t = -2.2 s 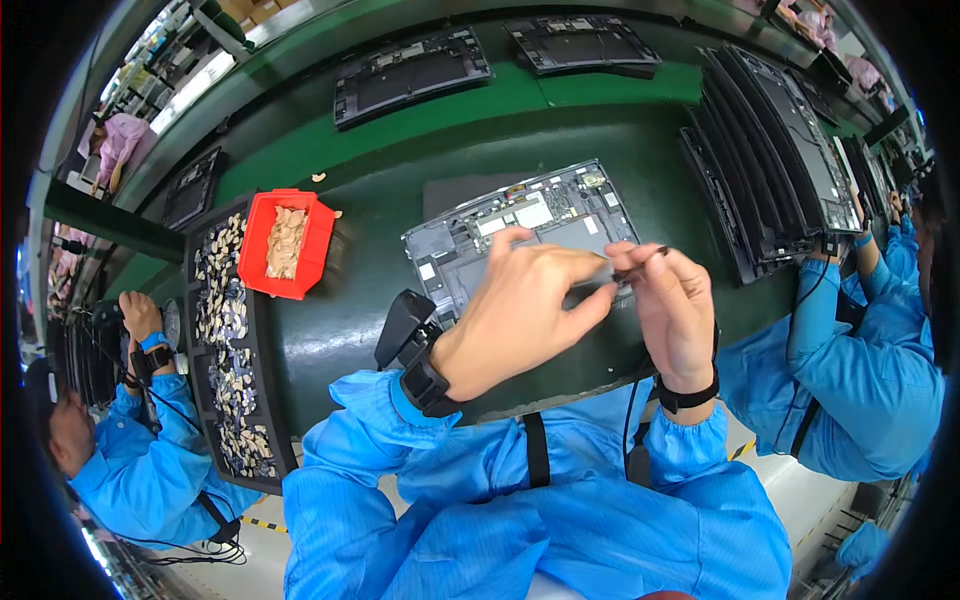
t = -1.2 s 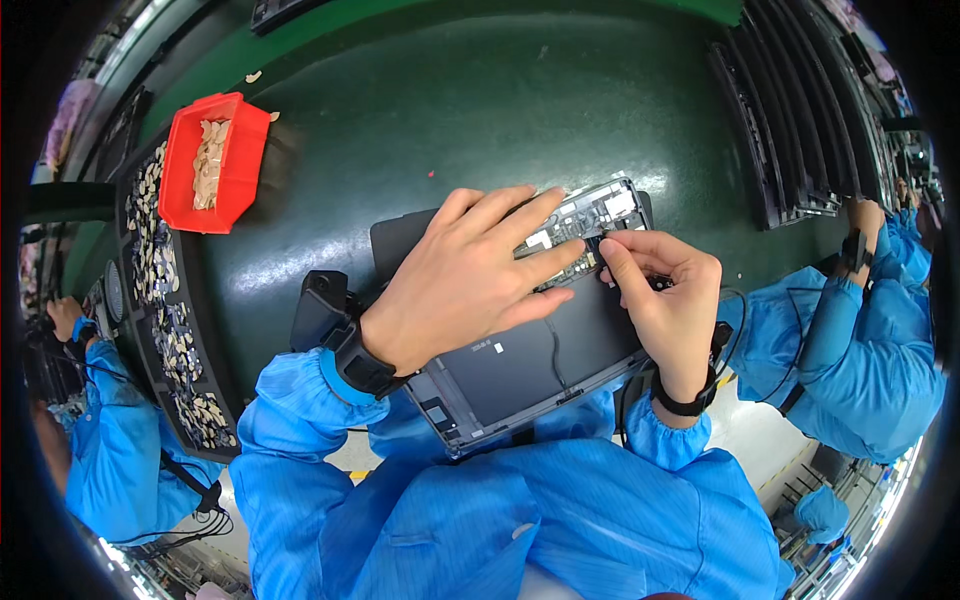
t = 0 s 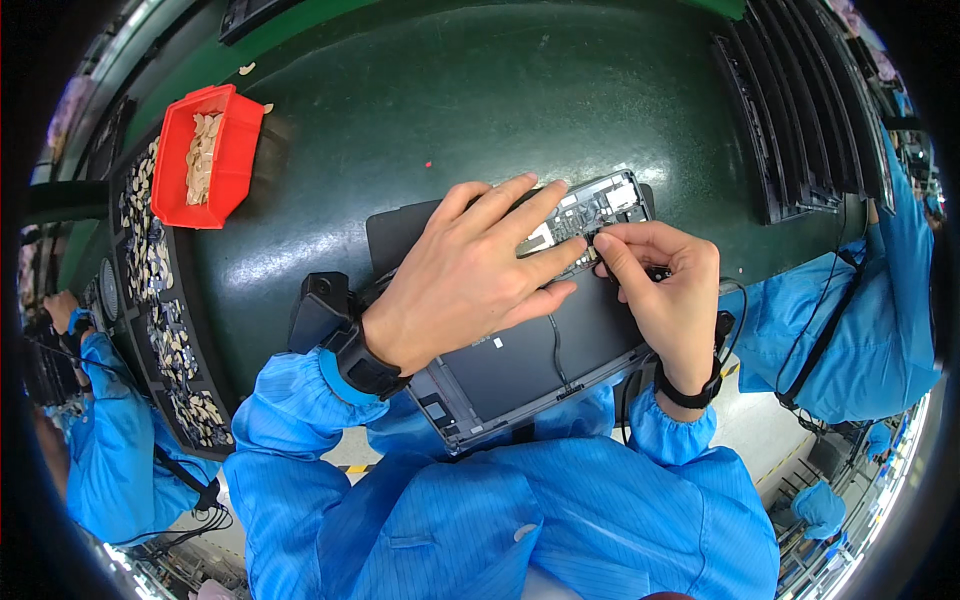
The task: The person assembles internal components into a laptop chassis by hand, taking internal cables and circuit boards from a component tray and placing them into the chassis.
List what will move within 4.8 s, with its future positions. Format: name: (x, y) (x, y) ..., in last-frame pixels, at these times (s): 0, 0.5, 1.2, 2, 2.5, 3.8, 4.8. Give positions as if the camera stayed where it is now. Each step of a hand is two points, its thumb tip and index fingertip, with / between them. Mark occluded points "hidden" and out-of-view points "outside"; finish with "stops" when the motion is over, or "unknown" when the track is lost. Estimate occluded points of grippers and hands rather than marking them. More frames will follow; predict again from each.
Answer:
open gray laptop chassis: (525, 315) (538, 327) (590, 319) (587, 320) (585, 315) (564, 307) (530, 210)
small black flex cable: (609, 252) (628, 262) (650, 268) (646, 262) (643, 261) hidden hidden
left hand: (555, 287)/(573, 244) (574, 273)/(595, 229) (620, 287)/(634, 267) (629, 276)/(639, 257) (632, 273)/(641, 255) (628, 320)/(634, 265) (477, 380)/(463, 297)
right hand: (604, 242)/(601, 236) (645, 240)/(639, 209) (655, 280)/(658, 248) (655, 274)/(662, 265) (651, 272)/(659, 259) (665, 254)/(664, 239) (716, 171)/(694, 165)

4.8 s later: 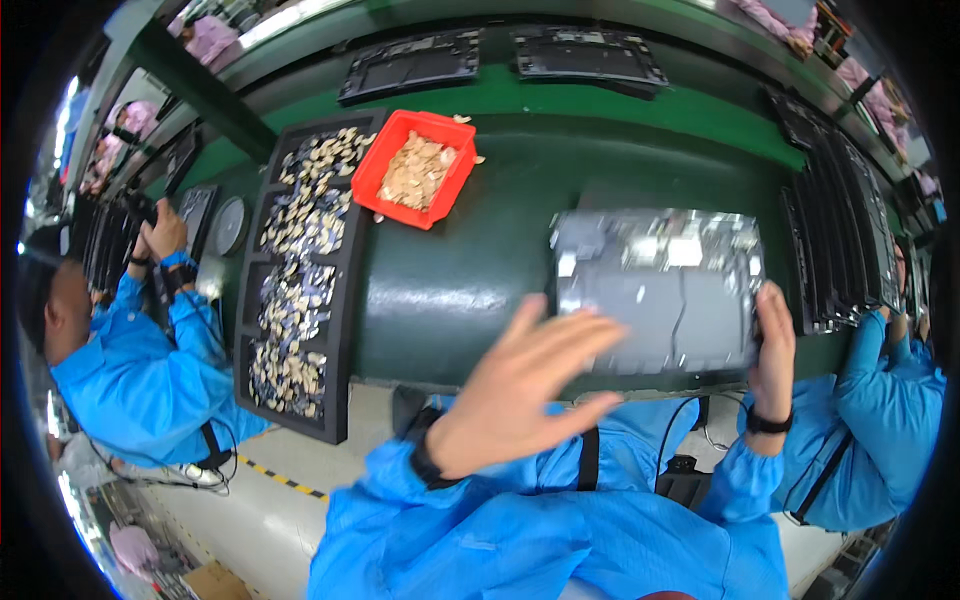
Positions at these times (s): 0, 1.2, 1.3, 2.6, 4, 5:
open gray laptop chassis: (657, 291) (633, 58) stops
open gray laptop chassis: (588, 55) (541, 47) (541, 47) (612, 240) (616, 238) (611, 257)
small black flex cable: hidden hidden hidden hidden (281, 353) (605, 184)
left hand: (601, 400)/(614, 334) (511, 366)/(513, 356) (509, 366)/(511, 357) (295, 341)/(284, 326) (270, 354)/(267, 350) (594, 201)/(593, 160)
right hand: (765, 287)/(750, 284) (622, 52)/(631, 68) (622, 48)/(622, 58) (714, 242)/(709, 235) (726, 239)/(721, 223) (616, 201)/(602, 180)

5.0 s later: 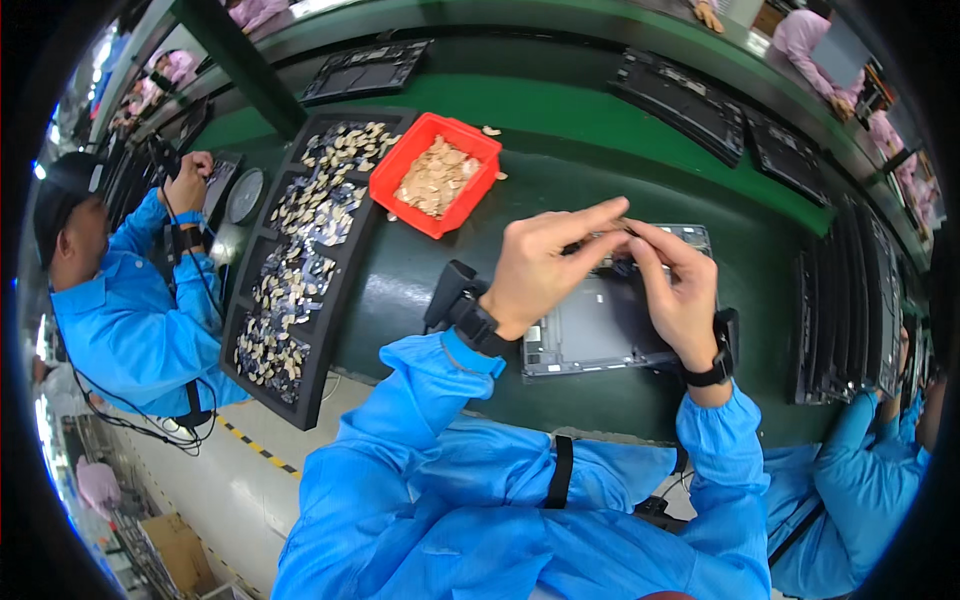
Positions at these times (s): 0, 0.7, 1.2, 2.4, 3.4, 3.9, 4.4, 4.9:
open gray laptop chassis: (615, 304) (615, 304) (615, 304) (615, 304) (615, 304) (615, 304) (615, 300) (597, 391)
small black flex cable: (624, 225) (629, 230) (621, 241) (624, 254) (610, 242) (689, 294) (753, 361) (685, 375)
left hand: (610, 241)/(616, 200) (612, 245)/(618, 221) (611, 261)/(615, 233) (608, 278)/(623, 260) (520, 204)/(518, 193) (663, 309)/(688, 274) (654, 288)/(672, 232) (623, 372)/(647, 345)
right hand: (633, 244)/(623, 220) (632, 259)/(626, 232) (628, 263)/(620, 245) (617, 274)/(606, 257) (620, 273)/(611, 242) (678, 307)/(669, 283) (748, 370)/(748, 354) (681, 370)/(680, 365)

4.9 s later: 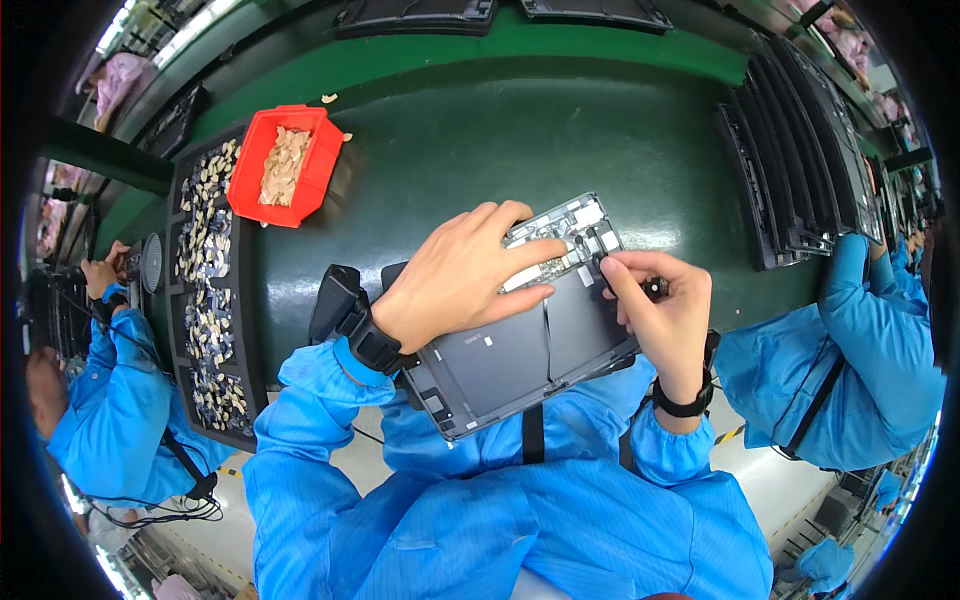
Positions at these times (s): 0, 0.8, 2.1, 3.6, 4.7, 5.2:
small black flex cable: (615, 270) (571, 265) (590, 261) (587, 264) (584, 266) (598, 271)
left hand: (540, 288)/(557, 250) (546, 265)/(546, 250) (530, 282)/(551, 260) (528, 282)/(550, 260) (537, 283)/(555, 261) (537, 274)/(560, 253)
right hand: (607, 267)/(606, 261) (570, 264)/(576, 259) (586, 255)/(587, 251) (584, 256)/(588, 255) (578, 251)/(578, 253) (622, 245)/(616, 236)

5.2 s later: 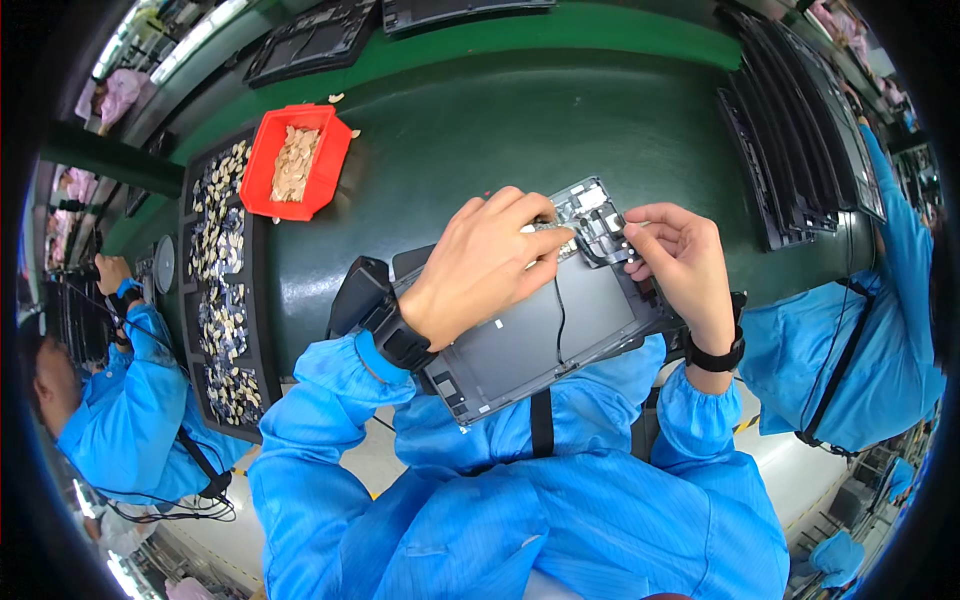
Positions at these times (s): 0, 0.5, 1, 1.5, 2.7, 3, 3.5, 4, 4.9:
open gray laptop chassis: (528, 304) (582, 296) (595, 294) (595, 287) (553, 283) (515, 290) (550, 188) outside outside
open gray laptop chassis: (465, 9) (465, 9) (465, 9) (465, 9) (465, 9) (465, 9) (465, 9) (465, 9) (428, 43)
left hand: (547, 260)/(569, 238) (612, 282)/(613, 265) (613, 270)/(613, 258) (617, 259)/(614, 246) (631, 292)/(613, 238) (613, 357)/(601, 255) (566, 405)/(579, 287) (423, 328)/(421, 318) (530, 390)/(530, 384)
right hand: (629, 229)/(623, 221) (653, 217)/(643, 207) (650, 216)/(641, 208) (641, 223)/(633, 218) (625, 237)/(618, 238) (618, 229)/(635, 240) (677, 130)/(671, 138) outside (537, 19)/(538, 20)

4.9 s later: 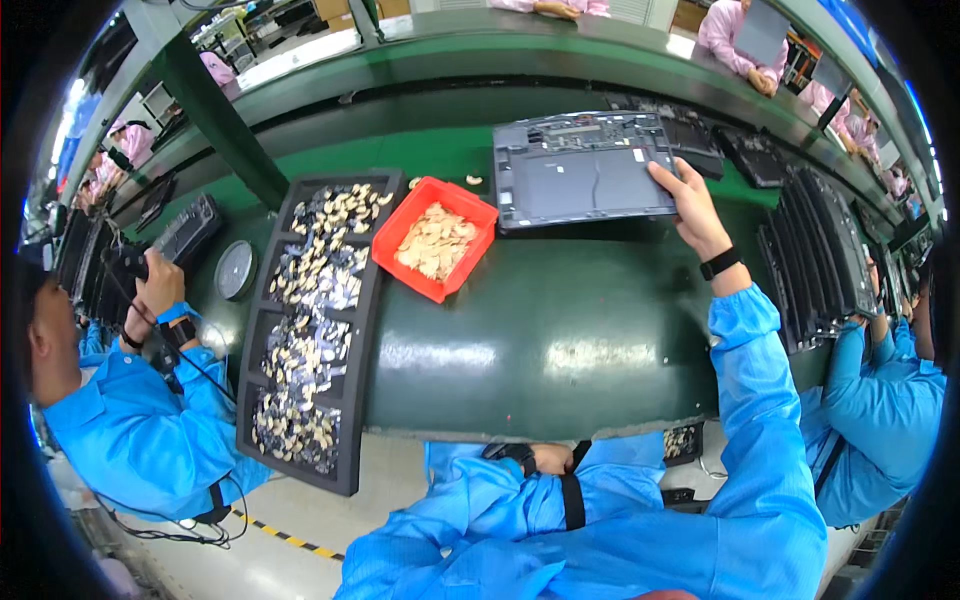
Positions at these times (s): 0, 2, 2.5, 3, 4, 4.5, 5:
open gray laptop chassis: (585, 169) (602, 249) (613, 252) (613, 260) stops
small black flex cable: hidden hidden hidden (234, 333) (557, 225) (559, 210) hidden
left hand: (564, 483)/(563, 478) (251, 353)/(249, 346) (252, 353)/(237, 333) (242, 349)/(225, 319) (555, 239)/(551, 222) (464, 216)/(457, 200) (569, 233)/(560, 221)
right hand: (649, 165)/(644, 163) (664, 245)/(661, 246) (667, 243)/(660, 249) (713, 221)/(712, 220) (566, 227)/(551, 226) (580, 221)/(561, 210) (584, 226)/(569, 214)

